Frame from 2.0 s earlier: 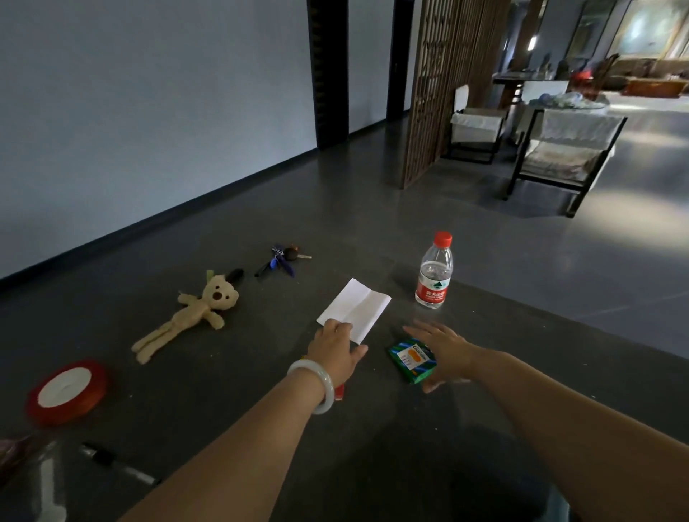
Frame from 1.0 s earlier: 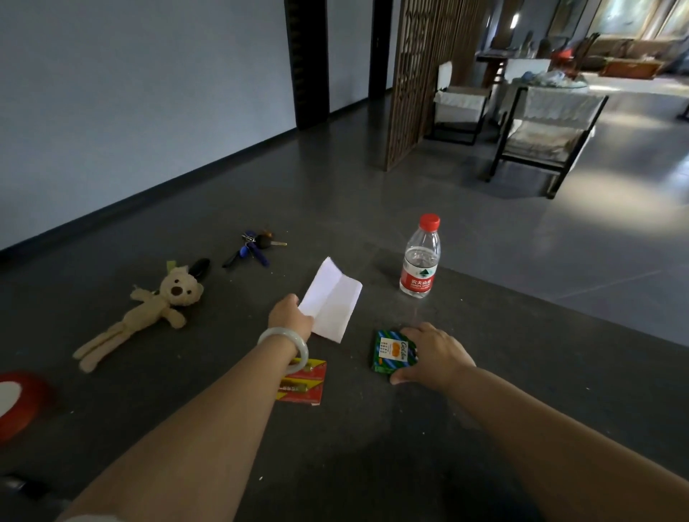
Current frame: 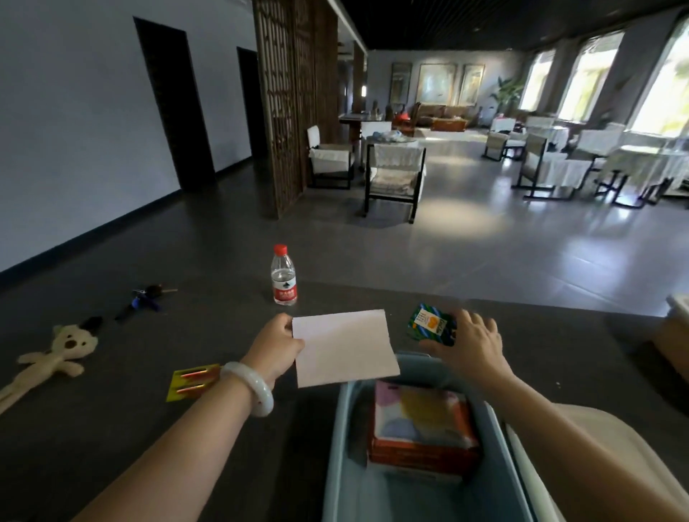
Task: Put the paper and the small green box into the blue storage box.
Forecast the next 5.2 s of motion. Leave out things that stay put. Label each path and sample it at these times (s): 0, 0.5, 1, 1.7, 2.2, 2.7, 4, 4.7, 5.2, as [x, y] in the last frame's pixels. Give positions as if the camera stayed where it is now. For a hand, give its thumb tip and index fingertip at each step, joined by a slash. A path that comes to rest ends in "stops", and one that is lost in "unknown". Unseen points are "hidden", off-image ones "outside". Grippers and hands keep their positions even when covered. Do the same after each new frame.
white folded paper: [344, 348] [437, 410] [443, 422] [445, 418] [401, 438] stops
small green striped box: [432, 325] [483, 360] [474, 363] [475, 365] [474, 363] [424, 395] [423, 412] [425, 412] [432, 426]
left hand: [302, 341]/[302, 325] [385, 385]/[381, 370] [414, 432]/[396, 370] [411, 433]/[397, 385] [377, 406]/[373, 383] [375, 405]/[370, 383] [379, 413]/[381, 392] stops
right hand: [420, 338]/[449, 314] [470, 367]/[504, 347] [461, 371]/[495, 347] [461, 370]/[495, 349] [458, 370]/[491, 344] [409, 410]/[432, 362] [451, 444]/[405, 369] [425, 444]/[416, 370] [437, 464]/[414, 370]

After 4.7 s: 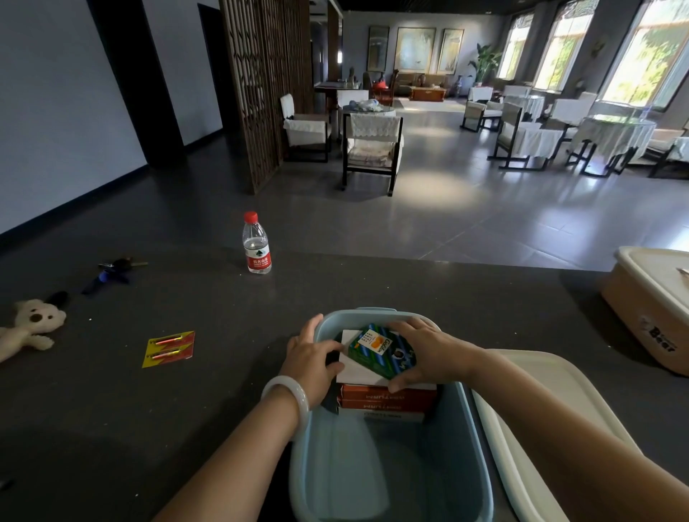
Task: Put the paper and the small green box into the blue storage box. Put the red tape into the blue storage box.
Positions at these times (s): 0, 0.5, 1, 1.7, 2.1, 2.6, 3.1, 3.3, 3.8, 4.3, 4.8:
left hand: [341, 362]/[346, 347] [343, 361]/[345, 345] [341, 362]/[345, 346] [341, 362]/[345, 347] [341, 364]/[344, 347] [342, 364]/[345, 347] [335, 352]/[327, 327] [302, 354]/[293, 325] [137, 439]/[110, 420] outside outside
right hand: [387, 384]/[381, 321] [397, 399]/[379, 321] [399, 393]/[374, 319] [394, 386]/[388, 317] [391, 388]/[385, 315] [393, 390]/[384, 320] [381, 343]/[378, 300] [348, 336]/[341, 294] [175, 393]/[161, 345] [45, 461]/[45, 409] outside

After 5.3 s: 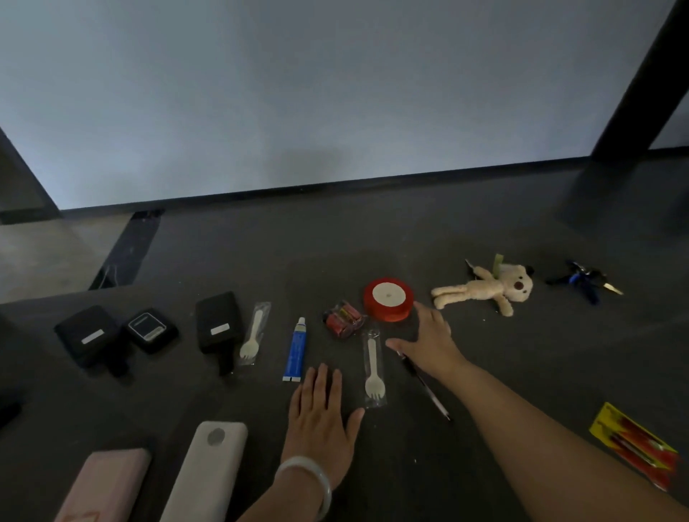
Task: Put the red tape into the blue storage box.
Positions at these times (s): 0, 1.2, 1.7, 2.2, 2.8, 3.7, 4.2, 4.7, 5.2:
red tape roll: [388, 298] [518, 408] outside hidden outside outside outside hidden hidden
left hand: [360, 403]/[334, 363] [359, 402]/[336, 365] [497, 508]/[490, 472] outside outside outside outside outside outside/[539, 449]
right hand: [385, 342]/[416, 301] [493, 434]/[554, 384] outside unknown

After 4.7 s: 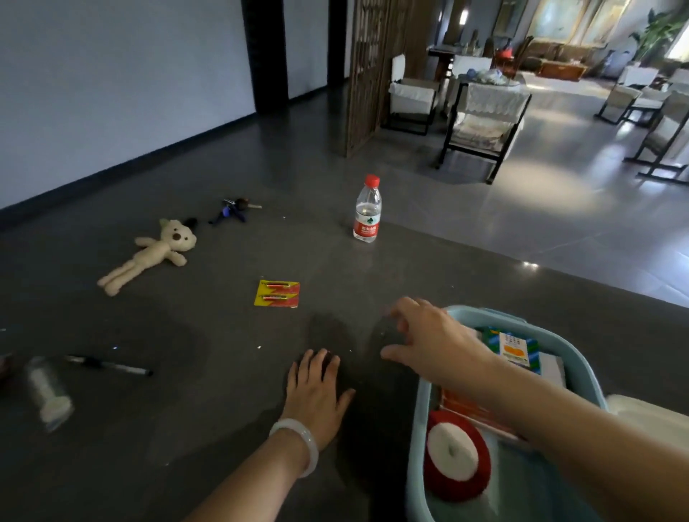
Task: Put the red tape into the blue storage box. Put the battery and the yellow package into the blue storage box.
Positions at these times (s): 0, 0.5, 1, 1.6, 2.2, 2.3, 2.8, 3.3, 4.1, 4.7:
red wrapped battery bundle: outside outside outside outside outside outside [122, 358] [364, 340] [563, 467] [570, 490]
yellow and red battery card: [278, 294] [275, 294] [277, 304] [245, 336] [215, 351] [212, 351] [240, 337] [461, 336] [614, 429] [616, 432]
left hand: [351, 387]/[336, 352] [246, 365]/[220, 338] [243, 363]/[218, 337] [115, 354]/[96, 338] [5, 374]/outside [3, 377]/outside [152, 370]/[118, 336] [377, 366]/[368, 309] [547, 489]/[548, 421] [542, 512]/[544, 454]
right hand: [378, 349]/[383, 312] [267, 298]/[279, 273] [250, 308]/[279, 288] [213, 335]/[246, 312] [179, 354]/[214, 326] [177, 353]/[211, 327] [206, 335]/[236, 317] [435, 324]/[466, 319] [614, 417]/[629, 409] [626, 419]/[634, 407]

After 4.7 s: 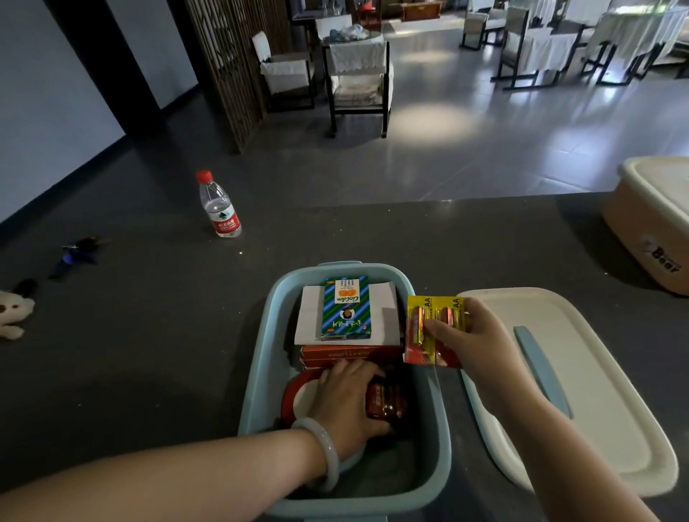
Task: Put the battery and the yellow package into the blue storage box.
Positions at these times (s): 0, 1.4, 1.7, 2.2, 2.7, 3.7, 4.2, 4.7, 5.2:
red wrapped battery bundle: [385, 399] [370, 396] [347, 406] [347, 406] [347, 406] hidden hidden hidden hidden
yellow and red battery card: [435, 330] [429, 332] [402, 343] [356, 378] [351, 402] [376, 395] stops
left hand: [395, 423]/[390, 373] [376, 420]/[370, 366] [365, 424]/[365, 353] [351, 427]/[346, 329] [348, 432]/[347, 366] [372, 430]/[366, 361] [372, 418]/[359, 361] [372, 419]/[359, 361] [368, 407]/[353, 368]
right hand: [423, 319]/[435, 305] [419, 322]/[433, 311] [391, 337]/[404, 324] [338, 379]/[351, 354] [404, 332]/[418, 302] [397, 329]/[413, 308] stops

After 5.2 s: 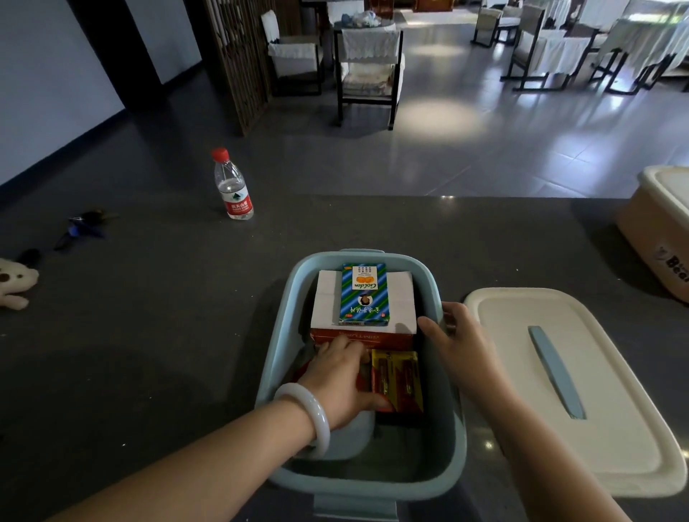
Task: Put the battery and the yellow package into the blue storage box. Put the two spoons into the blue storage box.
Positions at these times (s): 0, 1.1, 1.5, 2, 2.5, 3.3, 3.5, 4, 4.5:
wrapped plastic spoon: hidden outside outside outside outside outside outside outside [240, 294]
wrapped plastic spoon: hidden outside outside outside outside outside outside outside [230, 302]
left hand: [389, 396]/[373, 357] outside outside outside outside outside outside outside [243, 337]/[241, 329]
right hand: [419, 317]/[435, 303] [47, 364]/[71, 326] outside outside outside outside outside outside [254, 321]/[255, 331]

